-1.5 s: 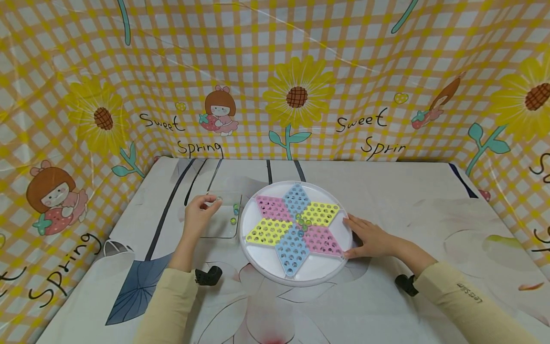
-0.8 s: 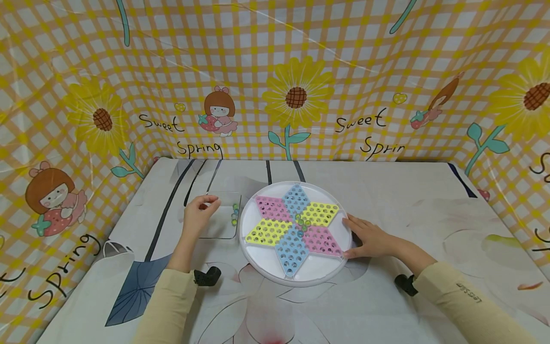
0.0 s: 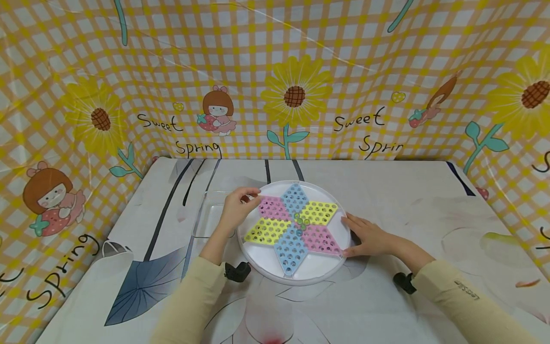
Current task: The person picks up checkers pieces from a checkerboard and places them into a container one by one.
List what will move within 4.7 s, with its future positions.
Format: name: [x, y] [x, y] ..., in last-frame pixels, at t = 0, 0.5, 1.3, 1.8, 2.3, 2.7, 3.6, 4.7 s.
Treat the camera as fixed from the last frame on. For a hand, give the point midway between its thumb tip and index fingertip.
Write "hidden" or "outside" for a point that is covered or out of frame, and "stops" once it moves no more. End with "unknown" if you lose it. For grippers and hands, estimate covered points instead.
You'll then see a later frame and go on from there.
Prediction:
yellow-green glass marble: [297, 216] [297, 216] [297, 216] [295, 215] [295, 216] [293, 211] [280, 202] [236, 191]
left hand: [276, 195] [301, 202] [312, 215] [311, 217] [309, 216] [309, 213] [294, 202] [253, 189]

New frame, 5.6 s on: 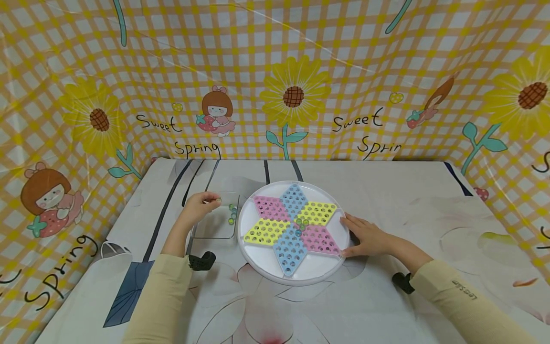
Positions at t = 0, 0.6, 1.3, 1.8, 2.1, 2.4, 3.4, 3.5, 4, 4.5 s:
yellow-green glass marble: [220, 200] [225, 218] stops
yellow-green glass marble: [299, 221] [299, 221] [299, 221] [299, 221] [299, 221] [299, 221] [299, 220] [299, 219] [297, 214] [294, 208]
left hand: [236, 200] [240, 197] [284, 198] [312, 210] [316, 215] [316, 219] [315, 220] [315, 220] [312, 214] [310, 209]

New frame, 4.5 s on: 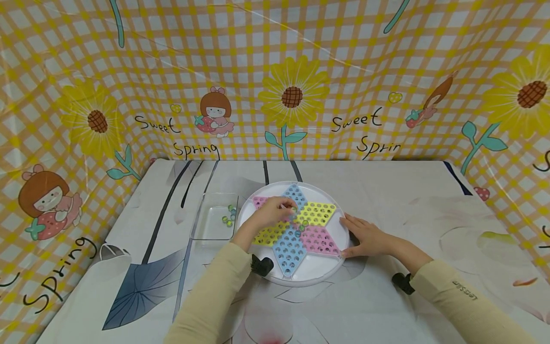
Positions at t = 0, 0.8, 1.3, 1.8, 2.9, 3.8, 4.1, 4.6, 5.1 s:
yellow-green glass marble: [293, 208] [276, 197] [254, 193] [229, 194] [216, 201] [210, 221] [207, 228] hidden hidden
left hand: [309, 210] [292, 199] [271, 193] [247, 193] [234, 201] [268, 198] [294, 207] [310, 224] [311, 231]

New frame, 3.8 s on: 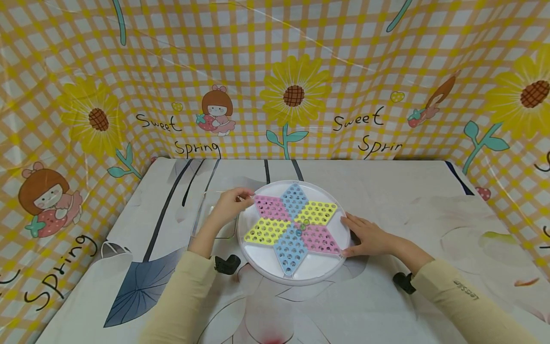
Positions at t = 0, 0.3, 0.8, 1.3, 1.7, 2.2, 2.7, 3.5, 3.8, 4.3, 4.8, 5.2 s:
blue glass marble: [298, 232] [298, 232] [298, 232] [298, 232] [300, 231] [300, 231] [300, 227] [283, 207] [275, 202] [258, 195] [236, 194] [225, 197]
left hand: [269, 197] [295, 206] [311, 223] [313, 231] [314, 232] [314, 232] [314, 229] [299, 210] [291, 204] [273, 197] [253, 196] [242, 199]

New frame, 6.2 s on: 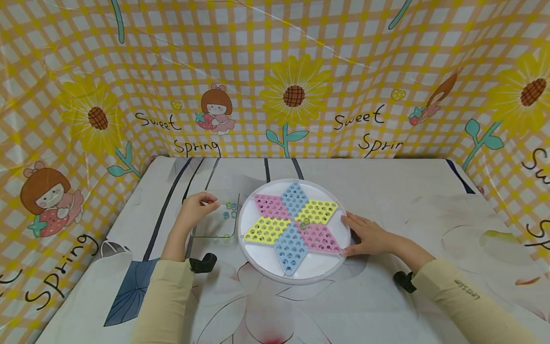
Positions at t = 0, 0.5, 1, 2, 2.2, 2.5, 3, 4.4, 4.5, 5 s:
green glass marble: [303, 226] [303, 226] [303, 226] [303, 226] [304, 225] [304, 225] [302, 223] [258, 197] [252, 196] [229, 201]
left hand: [233, 202] [254, 199] [290, 205] [318, 225] [318, 226] [317, 227] [316, 225] [273, 199] [268, 198] [245, 202]

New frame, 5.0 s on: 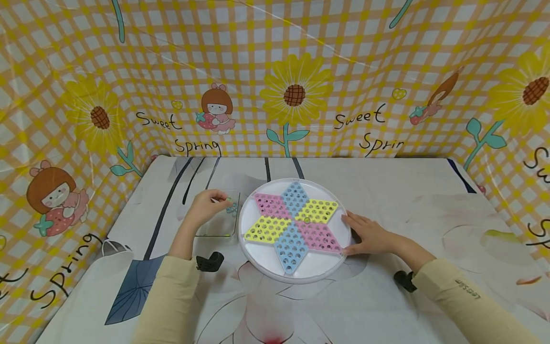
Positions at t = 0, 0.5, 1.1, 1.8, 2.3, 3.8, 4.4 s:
green glass marble: [229, 201] [219, 205] [217, 204] [218, 203] hidden hidden hidden
left hand: [245, 201] [235, 207] [233, 207] [233, 206] [242, 199] [315, 206] [323, 217]

